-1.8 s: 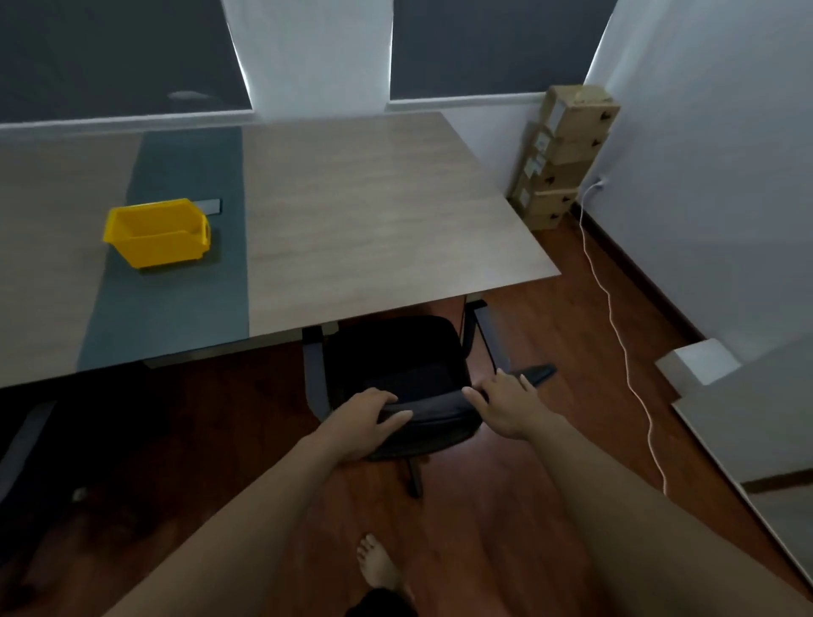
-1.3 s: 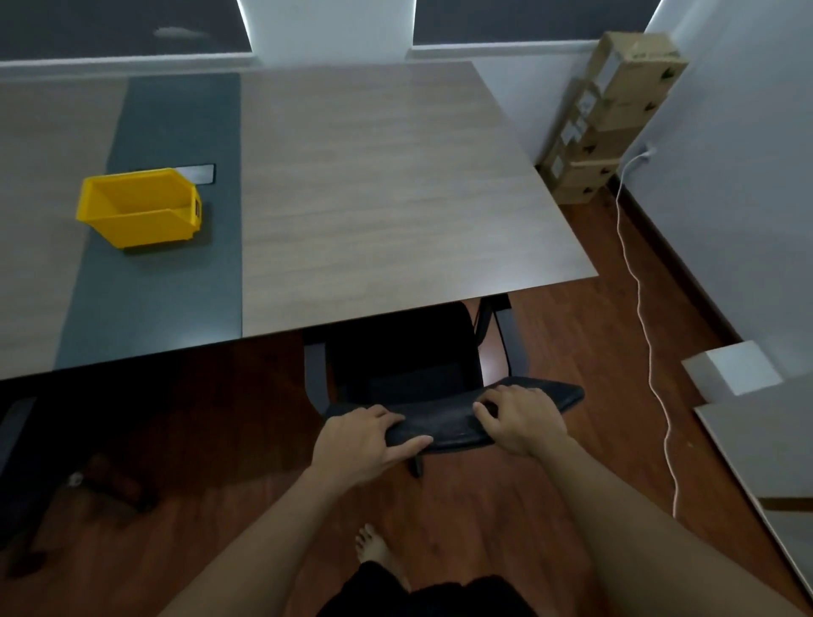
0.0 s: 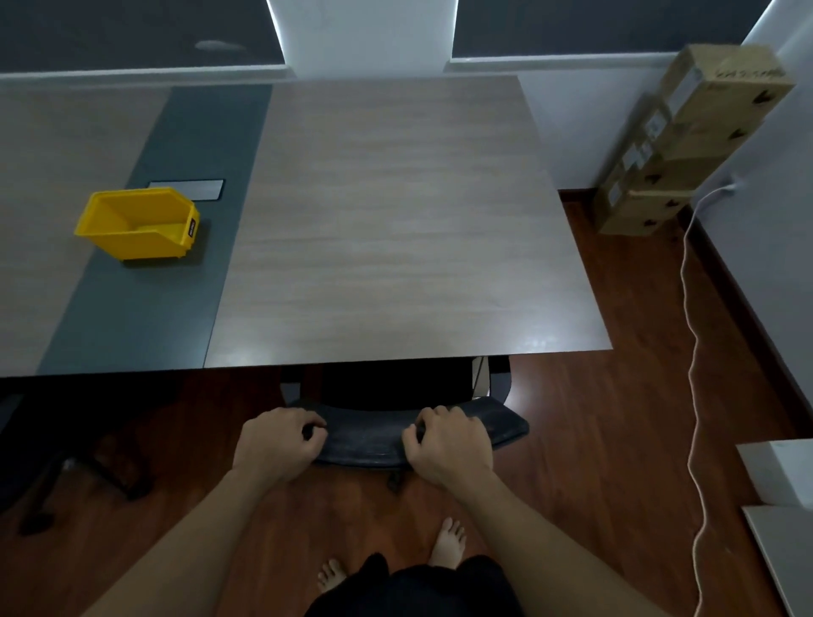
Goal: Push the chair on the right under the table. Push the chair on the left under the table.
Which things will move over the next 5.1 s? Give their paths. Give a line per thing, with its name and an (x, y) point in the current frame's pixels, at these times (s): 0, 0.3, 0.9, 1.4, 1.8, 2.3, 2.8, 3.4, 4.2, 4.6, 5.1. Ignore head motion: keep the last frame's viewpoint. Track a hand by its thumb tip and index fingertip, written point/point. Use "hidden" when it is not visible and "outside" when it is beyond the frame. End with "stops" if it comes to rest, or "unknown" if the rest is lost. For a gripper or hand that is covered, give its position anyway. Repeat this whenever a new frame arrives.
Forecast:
black mesh office chair: (384, 427) (388, 413) (383, 403) (374, 403) (339, 393) stops
black mesh office chair: (32, 445) (32, 445) (32, 445) (32, 445) (32, 445) (32, 445) (32, 445) (32, 445) outside outside outside
left hand: (320, 424)/(324, 421) (330, 404)/(332, 404) (322, 385)/(323, 387) (284, 405)/(284, 386) (78, 492)/(79, 461) outside outside outside outside outside outside
right hand: (412, 424)/(426, 426) (420, 397)/(432, 399) (406, 382)/(423, 390) (364, 383)/(387, 378) (172, 415)/(205, 381) outside outside outside outside outside outside

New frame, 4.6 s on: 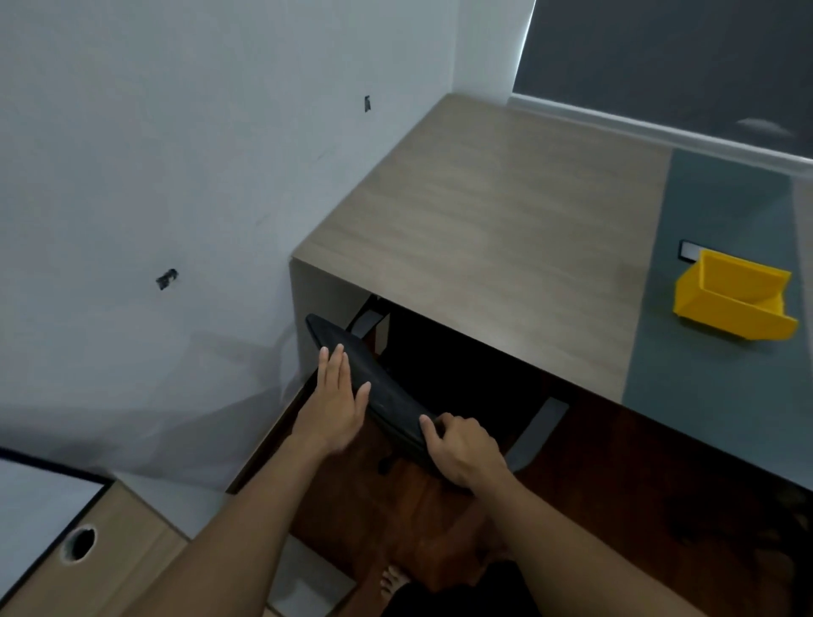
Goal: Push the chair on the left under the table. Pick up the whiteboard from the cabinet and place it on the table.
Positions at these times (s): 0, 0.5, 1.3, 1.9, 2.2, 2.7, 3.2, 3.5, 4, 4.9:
black mesh office chair: (387, 401) (400, 386) (406, 355) (410, 351) (426, 350) (386, 369) stops
left hand: (368, 381)/(342, 351) (393, 358)/(361, 327) (407, 309)/(375, 285) (406, 302)/(375, 278) (416, 308)/(387, 289) (558, 349)/(544, 318) (660, 391)/(632, 366) (694, 398)/(669, 373) (692, 401)/(691, 373) (682, 406)/(683, 375)
right hand: (420, 412)/(436, 425) (447, 375)/(459, 393) (462, 325)/(473, 347) (462, 321)/(472, 341) (502, 332)/(515, 358) (691, 412)/(701, 431) outside (792, 435)/(796, 432) (756, 428)/(779, 407) (750, 432)/(772, 412)

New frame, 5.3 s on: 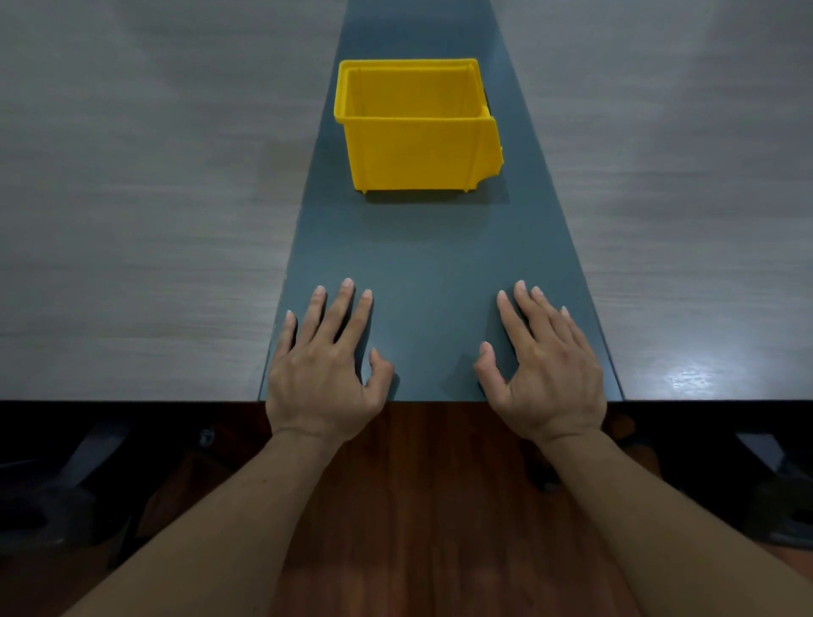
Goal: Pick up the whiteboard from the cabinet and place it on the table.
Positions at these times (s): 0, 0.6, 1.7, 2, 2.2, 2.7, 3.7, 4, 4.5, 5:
left hand: (374, 349)/(361, 289) (378, 346)/(364, 284) (384, 338)/(367, 273) (375, 306)/(365, 263) (346, 254)/(341, 237) (244, 186)/(233, 199) unknown
right hand: (489, 343)/(512, 294) (489, 339)/(513, 289) (476, 327)/(515, 263) (484, 287)/(507, 246) (476, 230)/(501, 262) (378, 162)/(400, 203) unknown

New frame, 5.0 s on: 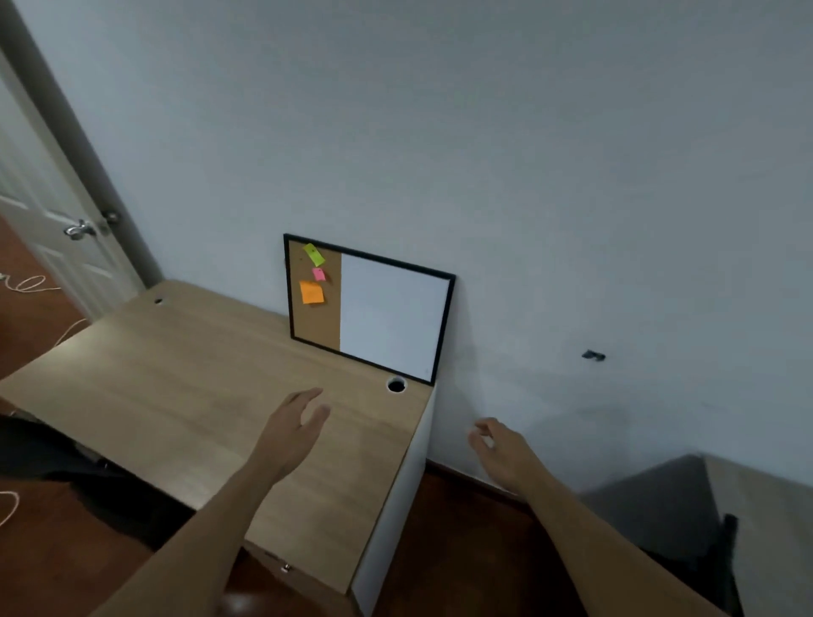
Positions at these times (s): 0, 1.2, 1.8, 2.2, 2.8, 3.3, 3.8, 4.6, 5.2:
black-framed whiteboard with sticky notes: (366, 308) (368, 297) (371, 302) (417, 311) (594, 358) (743, 452) (726, 453) (719, 403) (741, 407)
left hand: (325, 405)/(322, 390) (303, 255)/(282, 252) (287, 258)/(288, 265) (330, 265)/(331, 270) (486, 298)/(490, 302) (618, 352)/(626, 354) (623, 355)/(629, 356) (619, 340)/(610, 345) (627, 375)/(628, 383)
right hand: (468, 428)/(475, 426) (445, 296)/(453, 302) (453, 294)/(456, 303) (518, 309)/(518, 320) (777, 377)/(765, 381) outside outside (775, 397)/(790, 429) (799, 398)/outside

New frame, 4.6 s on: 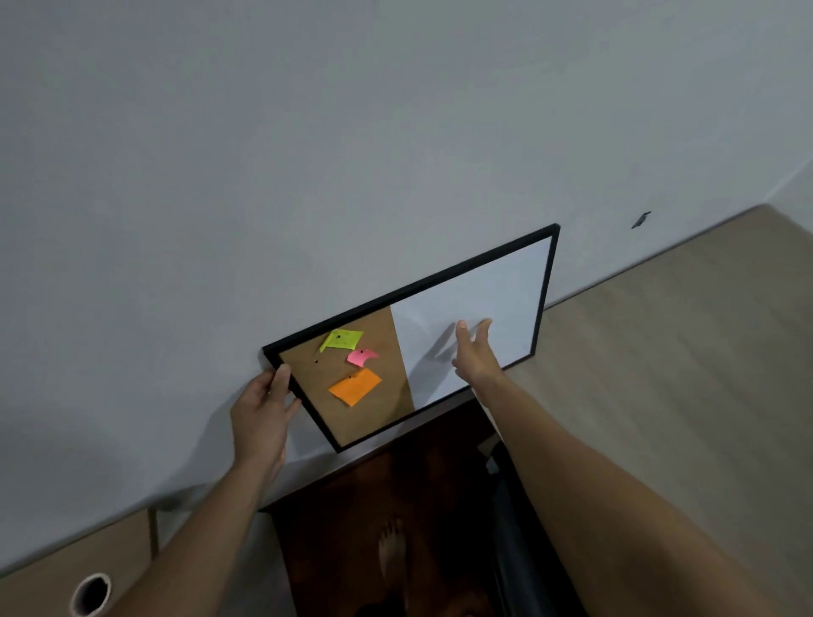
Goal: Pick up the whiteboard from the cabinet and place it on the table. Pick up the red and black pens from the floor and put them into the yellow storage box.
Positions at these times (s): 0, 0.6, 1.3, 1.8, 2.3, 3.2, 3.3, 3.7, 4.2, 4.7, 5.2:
black-framed whiteboard with sticky notes: (426, 346) (444, 330) (538, 284) (567, 268) (567, 269) (555, 272) (555, 272) (555, 272) (555, 272) hidden hidden
left hand: (287, 371)/(289, 370) (331, 387)/(338, 395) (439, 333)/(445, 334) (475, 314)/(484, 320) (479, 311)/(457, 310) (480, 349)/(475, 347) (491, 364)/(490, 362) (567, 421)/(567, 421) outside outside unknown
right hand: (458, 317)/(487, 319) (475, 301)/(508, 303) (555, 266)/(581, 268) (586, 253)/(605, 260) (570, 276)/(582, 286) (572, 334)/(578, 345) (586, 359)/(590, 369) (678, 498)/(690, 502) outside outside unknown

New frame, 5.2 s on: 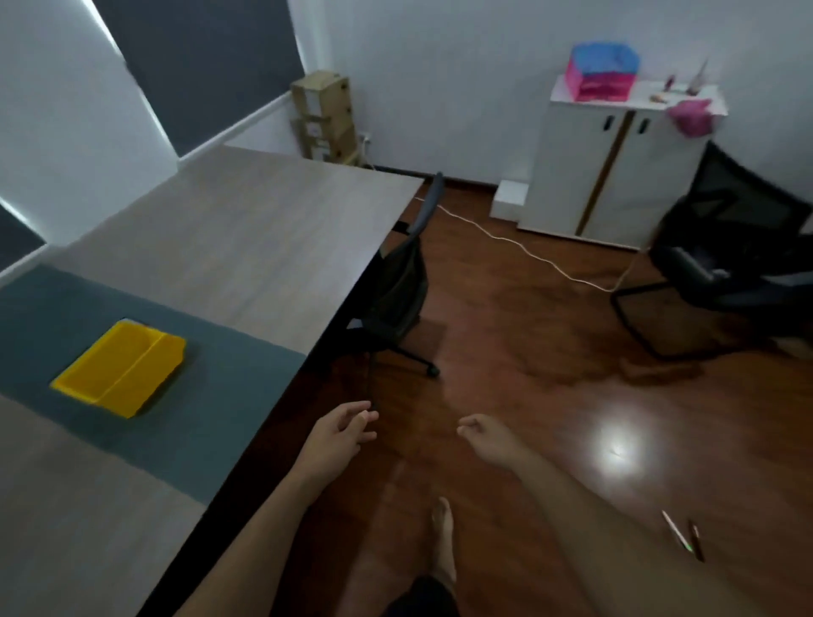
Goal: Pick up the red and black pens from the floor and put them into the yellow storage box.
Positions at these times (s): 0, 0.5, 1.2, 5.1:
bunch of red and white-green pens: (677, 533) (677, 533) (677, 533) (777, 509)
black marker pen: (696, 541) (696, 541) (696, 541) outside
left hand: (367, 412)/(373, 402) (568, 335)/(570, 337) (789, 399)/(794, 406) outside
right hand: (459, 432)/(461, 429) (644, 400)/(637, 406) outside outside

